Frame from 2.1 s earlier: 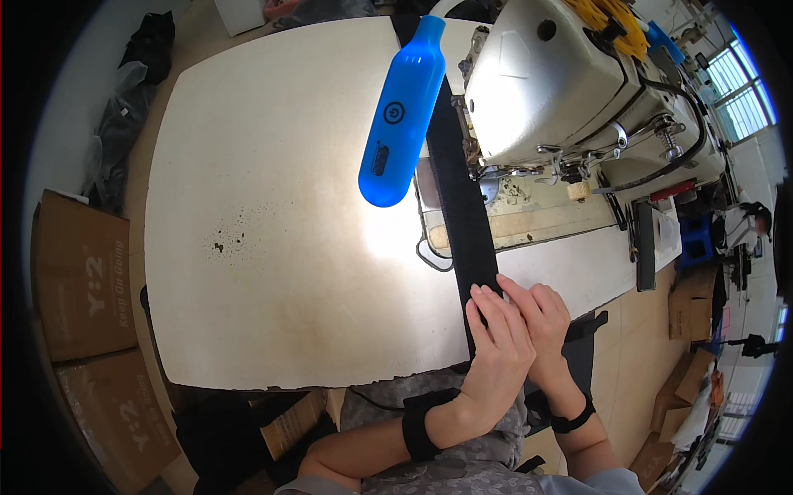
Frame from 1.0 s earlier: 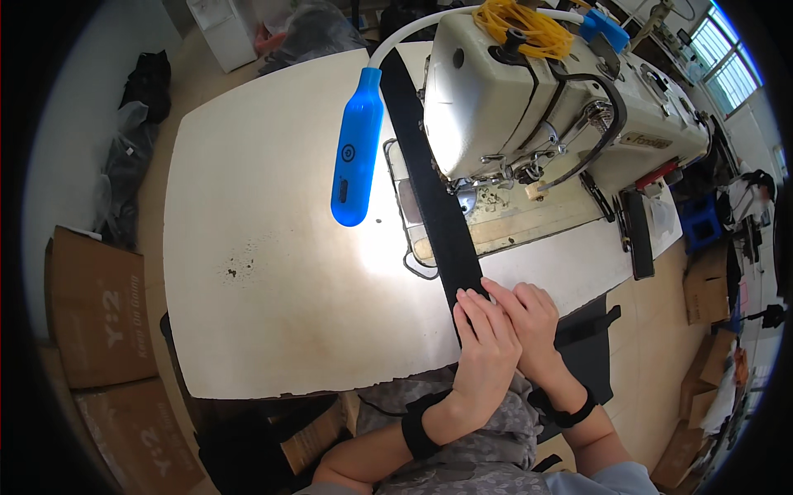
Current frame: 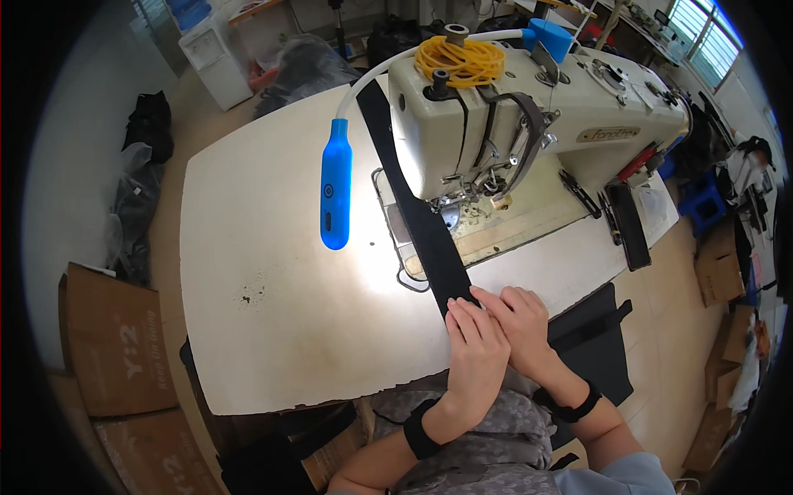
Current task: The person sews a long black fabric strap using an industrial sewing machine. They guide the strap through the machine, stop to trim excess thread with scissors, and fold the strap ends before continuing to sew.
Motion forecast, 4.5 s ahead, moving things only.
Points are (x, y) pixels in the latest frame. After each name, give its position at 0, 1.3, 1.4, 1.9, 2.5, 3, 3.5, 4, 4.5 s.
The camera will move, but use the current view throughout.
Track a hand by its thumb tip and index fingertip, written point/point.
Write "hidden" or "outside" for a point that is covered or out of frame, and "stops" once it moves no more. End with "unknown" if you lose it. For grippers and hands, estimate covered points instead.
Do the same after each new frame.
long black fabric strap: (432, 241) (432, 239) (431, 239) (437, 240) (439, 238) (433, 237) (426, 229) stops
left hand: (480, 331)/(472, 305) (477, 328)/(470, 301) (476, 326)/(470, 299) (486, 322)/(474, 295) (492, 323)/(477, 296) (481, 316)/(470, 290) (466, 306)/(457, 284) (458, 297)/(452, 277) (448, 296)/(445, 272)
right hand: (485, 316)/(476, 292) (483, 315)/(475, 289) (484, 314)/(475, 287) (490, 305)/(477, 282) (492, 304)/(479, 281) (486, 301)/(474, 278) (474, 292)/(466, 269) (469, 279)/(460, 257) (467, 276)/(457, 255)

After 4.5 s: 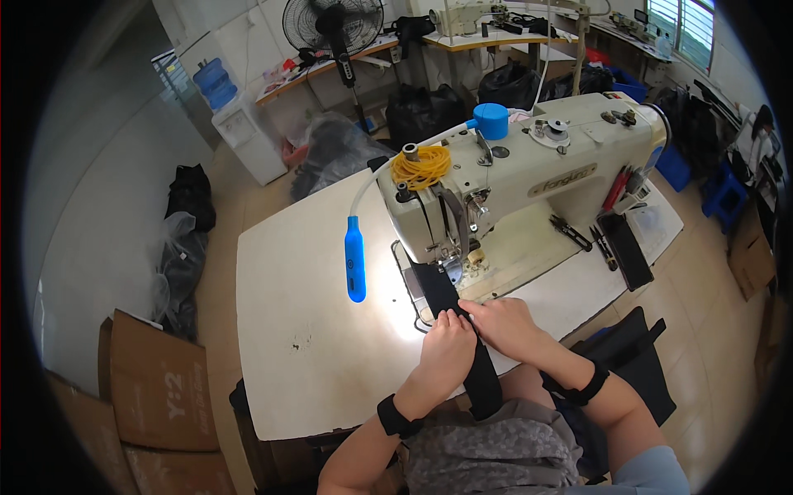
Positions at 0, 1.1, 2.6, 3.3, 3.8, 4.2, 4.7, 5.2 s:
long black fabric strap: (435, 282) (435, 279) (446, 272) (444, 275) (448, 270) (446, 270) (435, 284) (441, 311)
left hand: (461, 338)/(457, 318) (473, 330)/(464, 308) (494, 359)/(478, 339) (495, 358)/(478, 335) (502, 368)/(498, 332) (501, 369)/(494, 346) (457, 341)/(442, 316) (444, 320)/(425, 317)
right hand: (476, 319)/(466, 303) (477, 313)/(466, 297) (482, 302)/(476, 293) (476, 310)/(470, 305) (477, 311)/(474, 293) (473, 307)/(477, 291) (464, 326)/(474, 291) (435, 389)/(445, 338)

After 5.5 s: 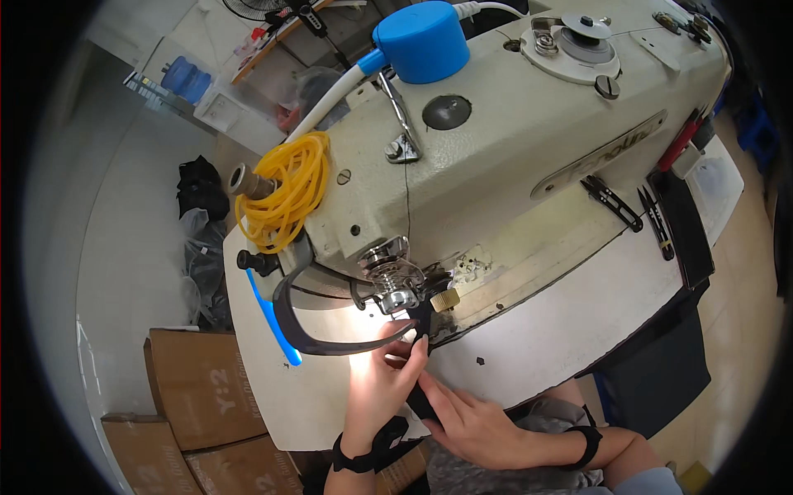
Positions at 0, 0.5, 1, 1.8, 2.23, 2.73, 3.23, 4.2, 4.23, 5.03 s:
long black fabric strap: (421, 322) (445, 338) (448, 329) (424, 304) (425, 295) (419, 287) stops
left hand: (426, 342)/(417, 327) (456, 348)/(441, 314) (459, 345)/(441, 313) (461, 340)/(442, 308) (461, 337)/(441, 304) (463, 326)/(441, 294) (461, 316)/(439, 284) (456, 305)/(432, 271) stops
right hand: (429, 422)/(430, 370) (458, 445)/(463, 394) (464, 443)/(469, 394) (468, 437)/(470, 392) (472, 433)/(476, 388) (472, 427)/(476, 382) (474, 423)/(477, 377) stops

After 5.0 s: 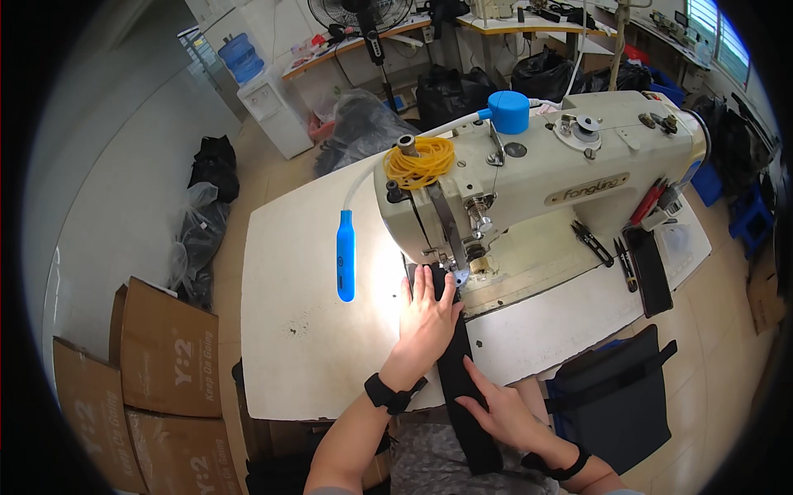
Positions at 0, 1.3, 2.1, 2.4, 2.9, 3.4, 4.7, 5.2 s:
long black fabric strap: (437, 277) (444, 286) (456, 276) (454, 280) (460, 276) (456, 279) (453, 280) (448, 279)
left hand: (460, 303)/(446, 274) (442, 290)/(432, 258) (477, 315)/(463, 278) (495, 317)/(472, 276) (487, 317)/(472, 277) (482, 319)/(470, 278) (488, 317)/(473, 281) (463, 327)/(443, 285)
right hand: (461, 402)/(470, 357) (464, 345)/(474, 305) (548, 255)/(539, 254) (535, 241)/(536, 235) (652, 230)/(683, 218) (614, 254)/(616, 219) (486, 302)/(474, 273) (481, 304)/(462, 281)

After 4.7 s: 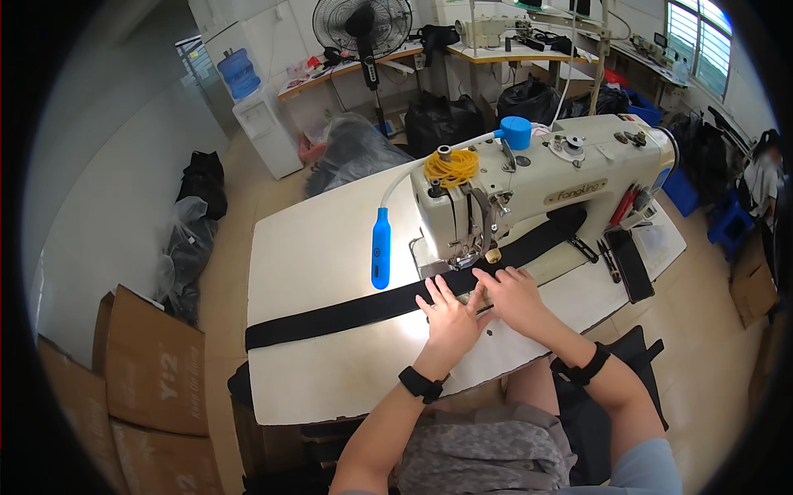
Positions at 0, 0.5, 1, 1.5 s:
left hand: (491, 314)/(476, 282) (470, 323)/(450, 287) stops

